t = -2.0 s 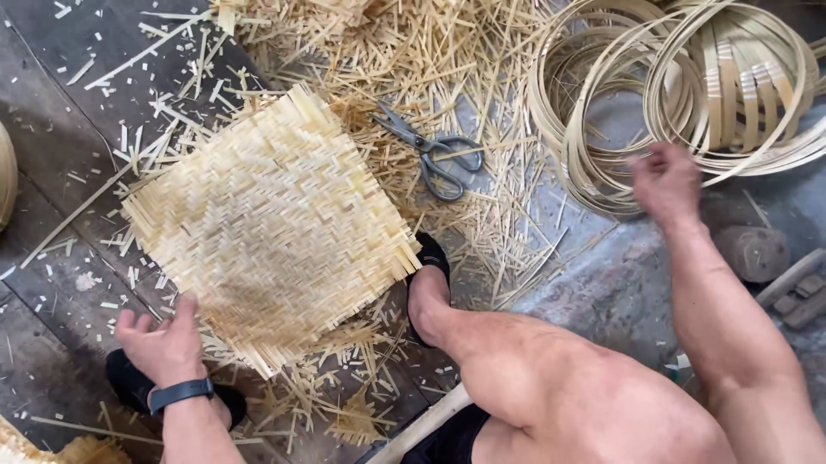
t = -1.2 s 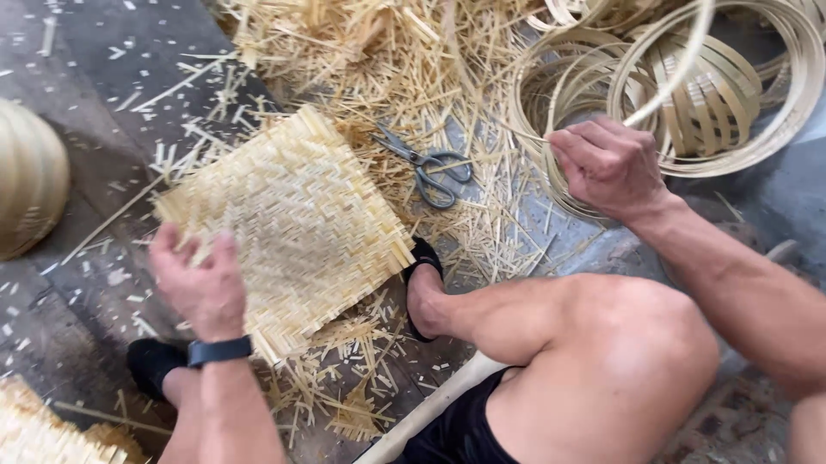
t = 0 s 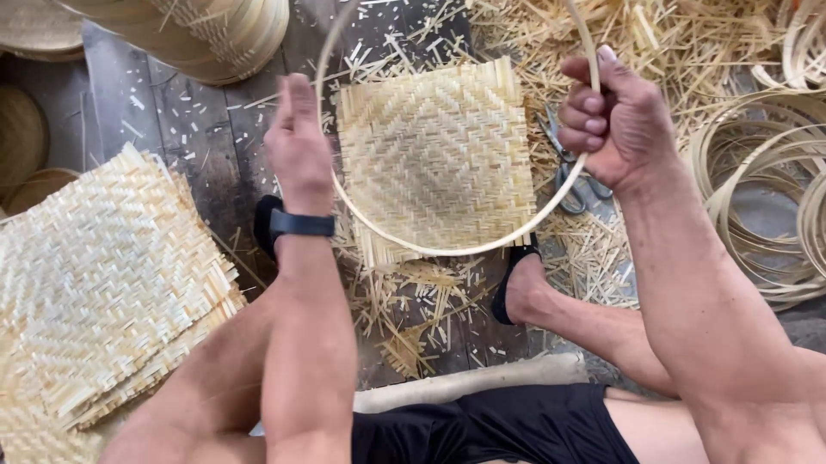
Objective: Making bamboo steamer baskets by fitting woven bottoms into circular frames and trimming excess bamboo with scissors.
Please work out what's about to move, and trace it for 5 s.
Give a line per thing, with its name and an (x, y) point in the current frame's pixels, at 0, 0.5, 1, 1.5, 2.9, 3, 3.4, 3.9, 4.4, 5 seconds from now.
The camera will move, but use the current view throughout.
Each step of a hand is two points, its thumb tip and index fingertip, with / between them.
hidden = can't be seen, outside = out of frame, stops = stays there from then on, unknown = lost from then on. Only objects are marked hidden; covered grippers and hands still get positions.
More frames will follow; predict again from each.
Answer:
woven bamboo mat: (436, 160) (436, 160) (436, 160) (436, 160) (441, 141) (440, 139) (438, 142) (435, 154) (435, 160) (422, 119)
bamboo hoop: (457, 110) (440, 158) (419, 158) (426, 165) (440, 148) (439, 143) (438, 141) (435, 153) (435, 161) (422, 122)
left hand: (319, 94)/(314, 86) (307, 124)/(316, 151) (342, 180)/(334, 167) (353, 189)/(342, 178) (425, 78)/(424, 95) (426, 79)/(427, 85) (427, 74)/(422, 90) (416, 80)/(409, 104) (372, 107)/(361, 145) (288, 122)/(306, 139)
right hand: (600, 50)/(567, 72) (553, 106)/(530, 91) (506, 150)/(506, 133) (506, 157)/(507, 145) (406, 239)/(403, 199) (407, 230)/(404, 193) (442, 78)/(444, 73) (478, 90)/(483, 124) (489, 94)/(492, 129) (588, 53)/(588, 82)

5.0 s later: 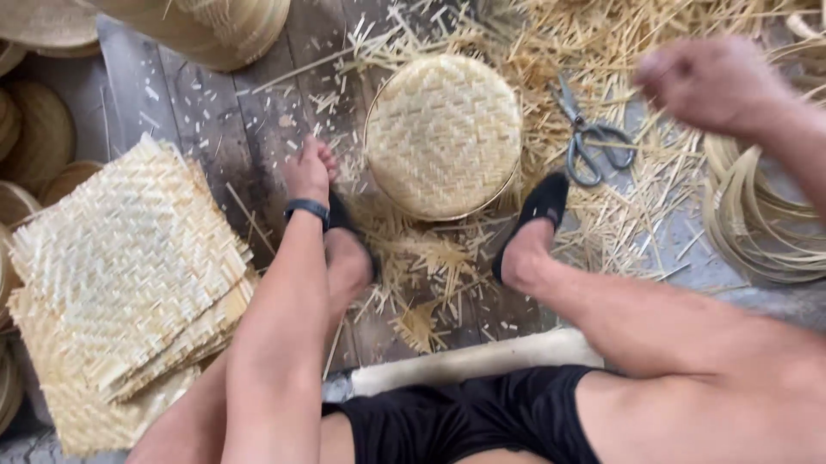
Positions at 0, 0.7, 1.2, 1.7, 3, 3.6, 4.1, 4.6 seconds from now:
woven bamboo mat: (444, 137) (459, 194) (451, 184) (470, 208) (465, 186) (469, 196) (464, 199) (462, 202)
bamboo hoop: (444, 139) (459, 191) (451, 185) (470, 208) (465, 186) (469, 199) (464, 199) (462, 202)
round wooden mold: hidden (470, 166) (456, 173) (474, 201) (464, 183) (470, 196) stops
large gray scissors: (581, 129) (581, 129) (581, 129) (581, 129) (523, 140) (546, 168) (547, 166) (562, 167)
left hand: (308, 135)/(327, 151) (306, 158)/(357, 151) (432, 192)/(376, 184) (442, 237)/(419, 196) (513, 210)/(522, 193) (508, 216)/(474, 167) (495, 232)/(484, 170) (478, 243)/(485, 184)
right hand: (643, 58)/(642, 89) (584, 127)/(543, 137) (497, 170)/(506, 131) (478, 199)/(470, 156) (557, 160)/(563, 144) (552, 189)/(577, 176) (564, 171)/(578, 169) (570, 180)/(588, 176)

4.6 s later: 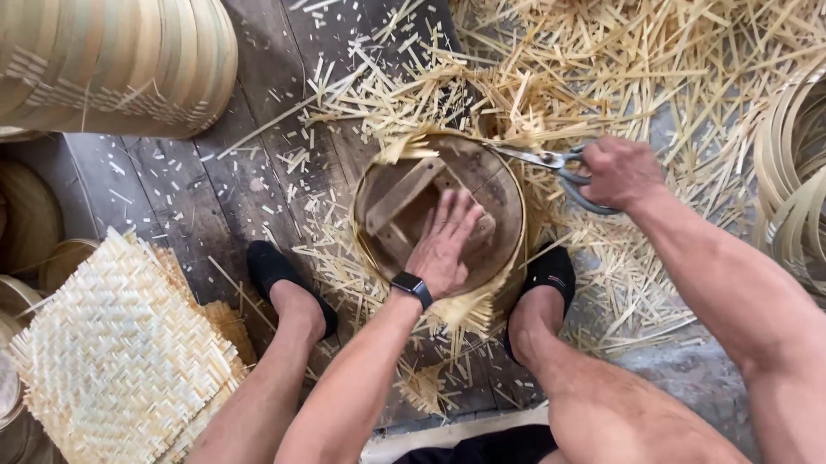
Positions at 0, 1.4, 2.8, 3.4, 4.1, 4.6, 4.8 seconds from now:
woven bamboo mat: (441, 217) (433, 217) (428, 214) (421, 217) (428, 211) stops
bamboo hoop: (441, 217) (433, 217) (428, 214) (421, 217) (428, 211) stops
round wooden mold: (441, 215) (433, 215) (426, 214) (420, 217) (427, 212) stops
large gray scissors: (558, 161) (534, 154) (532, 164) (516, 163) (506, 153) (524, 153) (530, 155)
left hand: (466, 257)/(465, 195) (460, 281)/(452, 208) (469, 260)/(450, 189) (488, 208)/(420, 189) (483, 244)/(440, 192) (463, 271)/(451, 206) (454, 282)/(457, 216)
right hand: (569, 173)/(592, 166) (545, 171)/(573, 156) (548, 175)/(569, 170) (524, 176)/(554, 157) (533, 155)/(548, 148) (537, 156)/(562, 157) (534, 168)/(569, 156)

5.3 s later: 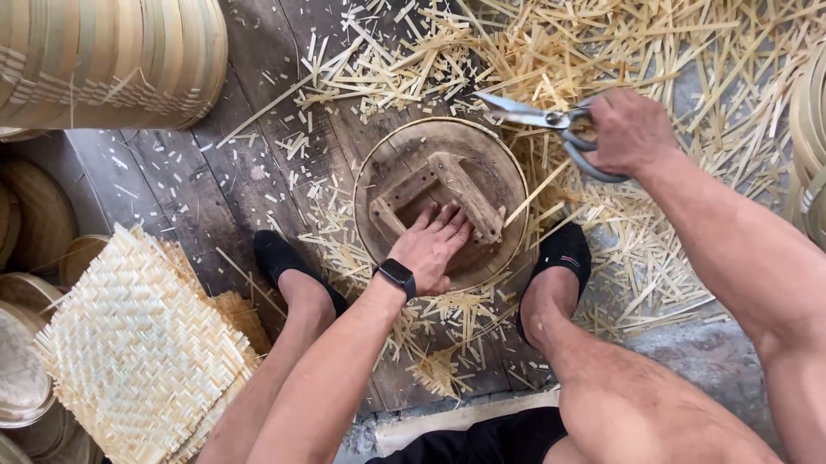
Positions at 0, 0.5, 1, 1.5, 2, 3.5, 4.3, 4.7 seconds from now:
woven bamboo mat: (441, 206) (442, 205) (447, 208) (449, 202) (456, 195) (301, 150) (444, 188) (420, 99)
bamboo hoop: (441, 206) (442, 205) (447, 208) (449, 202) (456, 195) (301, 150) (444, 188) (420, 99)
round wooden mold: (440, 206) (442, 205) (450, 208) (448, 203) (455, 198) (512, 228) (447, 249) (412, 260)
large gray scissors: (558, 120) (604, 92) (631, 110) stops
left hand: (441, 285)/(467, 221) (457, 237)/(458, 210) (491, 129)/(477, 126) (365, 170)/(359, 177) (384, 242)/(378, 233) (159, 207)/(207, 174) (549, 249)/(516, 201) (351, 245)/(366, 221)
right hand: (565, 143)/(599, 121) (607, 131)/(643, 121) (526, 191)/(532, 192) (526, 227)/(530, 223) (540, 218)/(546, 206) (590, 193)/(526, 189) (557, 235)/(542, 245) (552, 236)/(538, 242)

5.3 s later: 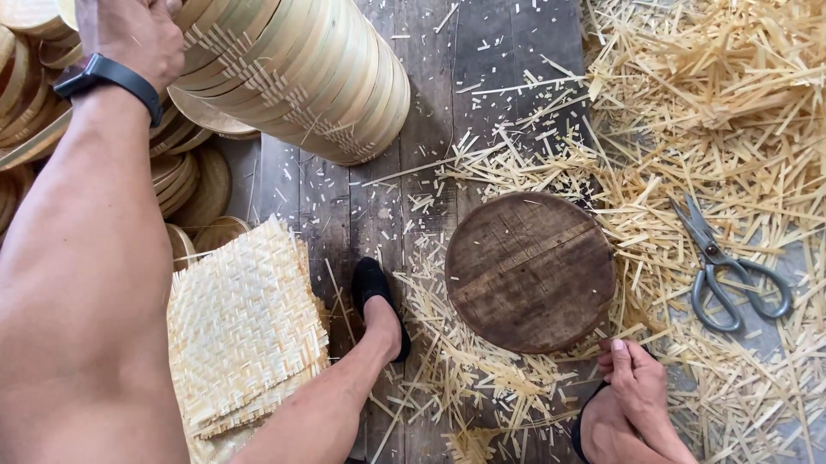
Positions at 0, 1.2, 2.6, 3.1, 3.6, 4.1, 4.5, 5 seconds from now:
woven bamboo mat: (239, 322) (203, 298) (529, 264) (529, 263) (527, 261) (524, 266) (518, 272) (518, 272)
bamboo hoop: hidden hidden hidden hidden hidden outside (668, 179) (527, 254)
left hand: (354, 215)/(345, 168) (232, 307)/(226, 310) (461, 280)/(449, 281) (471, 283)/(457, 288) (454, 274)/(443, 272) (451, 268)/(440, 268) (430, 222)/(414, 210) (397, 222)/(413, 241)
right hand: (616, 343)/(602, 345) (619, 335)/(606, 339) (529, 324)/(529, 278) (533, 326)/(532, 274) outside outside (798, 361)/(774, 346) (676, 254)/(667, 210)

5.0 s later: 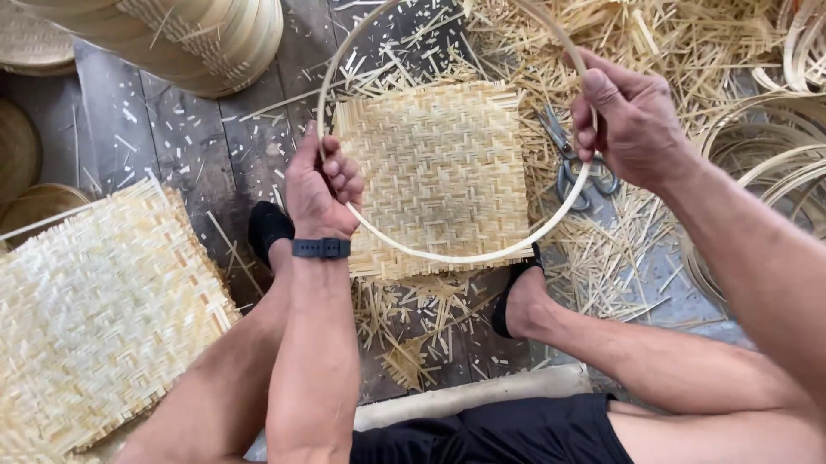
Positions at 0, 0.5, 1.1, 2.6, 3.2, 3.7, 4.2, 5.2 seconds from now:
woven bamboo mat: (432, 178) (432, 178) (432, 178) (449, 153) (440, 169) (430, 171) (424, 171) (418, 139)
bamboo hoop: (458, 122) (429, 154) (433, 170) (447, 157) (440, 172) (430, 173) (424, 174) (417, 141)
left hand: (306, 122)/(331, 140) (335, 161)/(335, 157) (356, 198)/(348, 193) (420, 82)/(416, 89) (418, 91)/(408, 116) (408, 91)/(402, 112) (352, 106)/(353, 132) (286, 159)/(311, 146)
right hand: (588, 81)/(570, 53) (517, 142)/(519, 122) (509, 156)/(513, 148) (417, 235)/(408, 199) (434, 90)/(442, 105) (472, 98)/(475, 131) (480, 97)/(485, 116) (537, 127)/(501, 132)

